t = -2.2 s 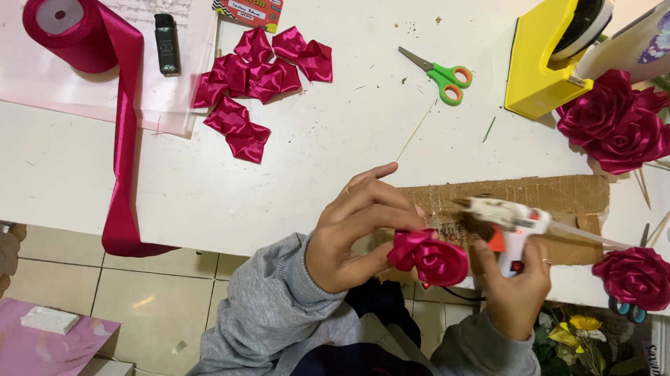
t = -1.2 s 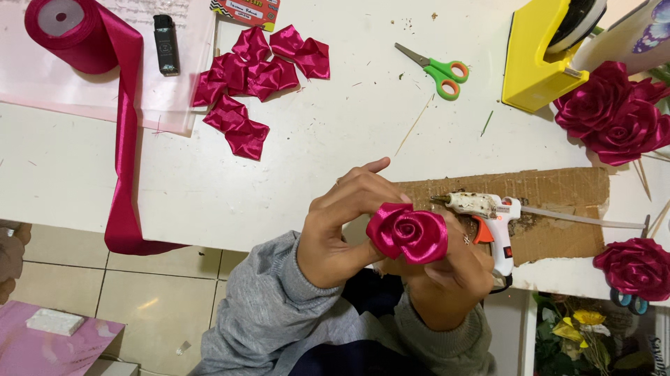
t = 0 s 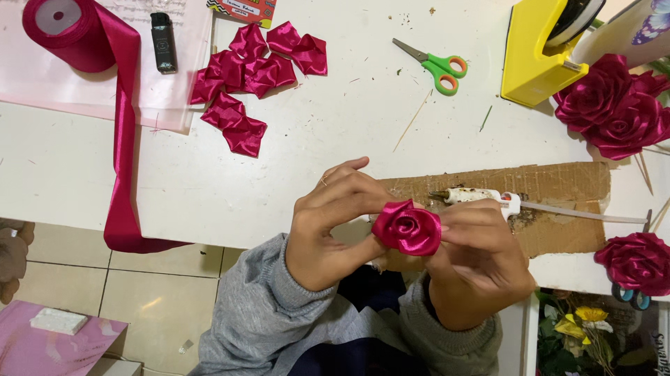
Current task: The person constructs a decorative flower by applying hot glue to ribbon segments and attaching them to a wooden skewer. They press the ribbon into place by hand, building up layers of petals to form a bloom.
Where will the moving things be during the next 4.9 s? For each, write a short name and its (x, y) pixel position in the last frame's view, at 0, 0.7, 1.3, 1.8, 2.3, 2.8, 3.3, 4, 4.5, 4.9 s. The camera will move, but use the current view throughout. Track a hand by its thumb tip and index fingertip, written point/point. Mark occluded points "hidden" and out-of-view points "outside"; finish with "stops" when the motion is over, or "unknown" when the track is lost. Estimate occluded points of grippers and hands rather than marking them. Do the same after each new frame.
magenta ribbon rose on a wooden skewer: (407, 228) (409, 212) (375, 196) (376, 183) (386, 179) (393, 190) (398, 200) (399, 196) stops
white hot glue gun: (490, 204) (490, 204) (490, 204) (491, 207) (566, 231) (547, 222) (545, 228) stops
left hand: (402, 230)/(402, 208) (404, 221)/(404, 206) (382, 208)/(376, 197) (383, 193)/(381, 174) (389, 195)/(387, 179) (391, 205)/(387, 182) (395, 208)/(394, 195) (400, 211)/(395, 191) (401, 209)/(398, 188) (399, 206)/(398, 186)
right hand: (428, 225)/(445, 233) (423, 214)/(448, 219) (518, 228)/(528, 222) (475, 230)/(510, 227) (521, 243)/(606, 208) (489, 232)/(582, 201) (492, 241)/(582, 206) (500, 237)/(582, 213) (497, 242)/(572, 210) (494, 242)/(562, 209)

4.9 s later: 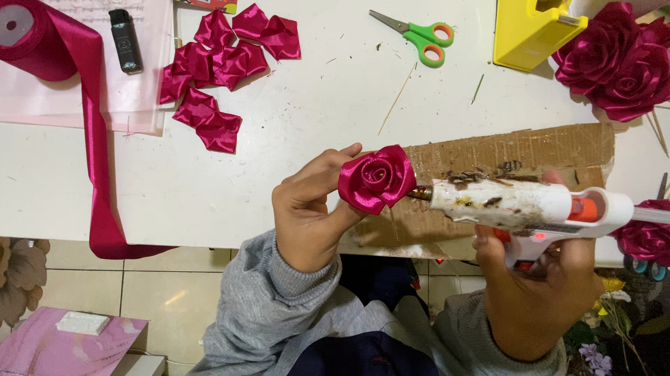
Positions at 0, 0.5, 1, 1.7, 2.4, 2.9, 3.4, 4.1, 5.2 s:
magenta ribbon rose on a wooden skewer: (376, 180) (380, 181) (376, 179) (381, 199) (393, 190) (403, 198) (412, 247) (412, 234) (405, 236)
white hot glue gun: (532, 209) (538, 212) (577, 237) (482, 202) stops
left hand: (373, 195)/(372, 173) (377, 196)/(376, 175) (374, 193)/(369, 168) (387, 222)/(375, 179) (391, 207)/(389, 176) (405, 217)/(393, 169) (401, 241)/(404, 209) (388, 223)/(391, 202) (392, 231)/(392, 212)
right hand: (484, 224)/(557, 183) (490, 218)/(588, 189) (526, 233)/(596, 198) (459, 227)/(471, 202) (402, 205)/(412, 203) (408, 197)/(418, 195) (407, 217)/(410, 200) (418, 214)/(398, 208) (420, 232)/(427, 237)

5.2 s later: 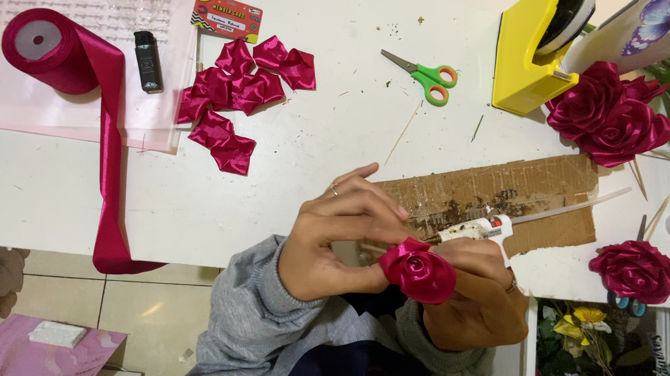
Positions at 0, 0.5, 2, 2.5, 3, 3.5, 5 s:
magenta ribbon rose on a wooden skewer: (418, 270) (422, 276) (414, 290) (406, 311) (386, 314) (395, 307) (413, 333)
left hand: (407, 266)/(407, 248) (411, 275)/(406, 255) (400, 284)/(415, 265) (388, 294)/(407, 282) (367, 282)/(396, 279) (377, 279)/(401, 274) (393, 321)/(414, 306)
right hand: (431, 267)/(436, 271) (427, 269)/(434, 276) (478, 289)/(487, 293) (424, 285)/(427, 298) (375, 267)/(368, 244) (378, 252)/(378, 235) (401, 276)/(395, 245)

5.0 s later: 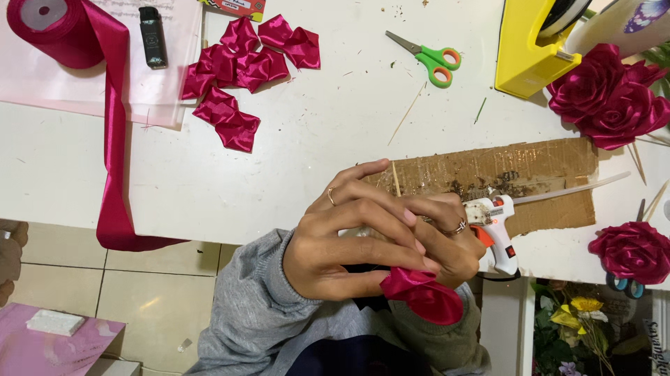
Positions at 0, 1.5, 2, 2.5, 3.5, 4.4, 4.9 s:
magenta ribbon rose on a wooden skewer: (422, 295) (422, 282) (416, 273) (417, 280) (417, 299) (438, 266) (455, 256)
left hand: (403, 280)/(424, 265) (405, 266)/(429, 254) (400, 255)/(424, 243) (399, 266)/(425, 252) (407, 284)/(431, 272) (438, 250)/(451, 233) (442, 244)/(460, 219)
right hand: (409, 244)/(402, 214) (406, 219)/(398, 215) (393, 229)/(393, 212) (401, 233)/(400, 207) (409, 244)/(405, 219) (433, 212)/(422, 197) (422, 213)/(414, 197)

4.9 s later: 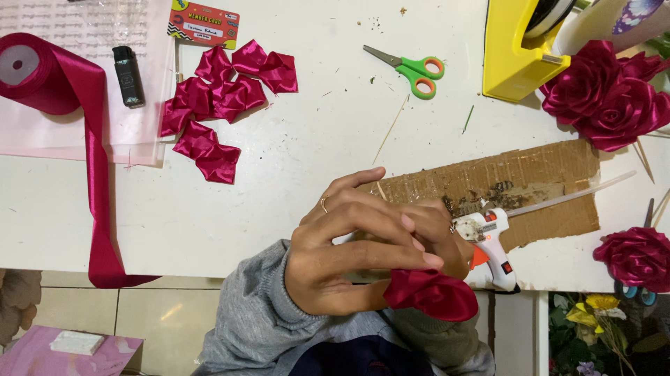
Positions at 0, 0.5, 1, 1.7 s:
magenta ribbon rose on a wooden skewer: (430, 294) (425, 292) (423, 300) (415, 309)
left hand: (409, 289)/(427, 262) (397, 282)/(423, 258) (399, 277)/(422, 270) (394, 279)/(420, 275)
right hand: (399, 242)/(394, 223) (398, 235)/(407, 243) (404, 230)/(389, 237) (416, 246)/(416, 237)

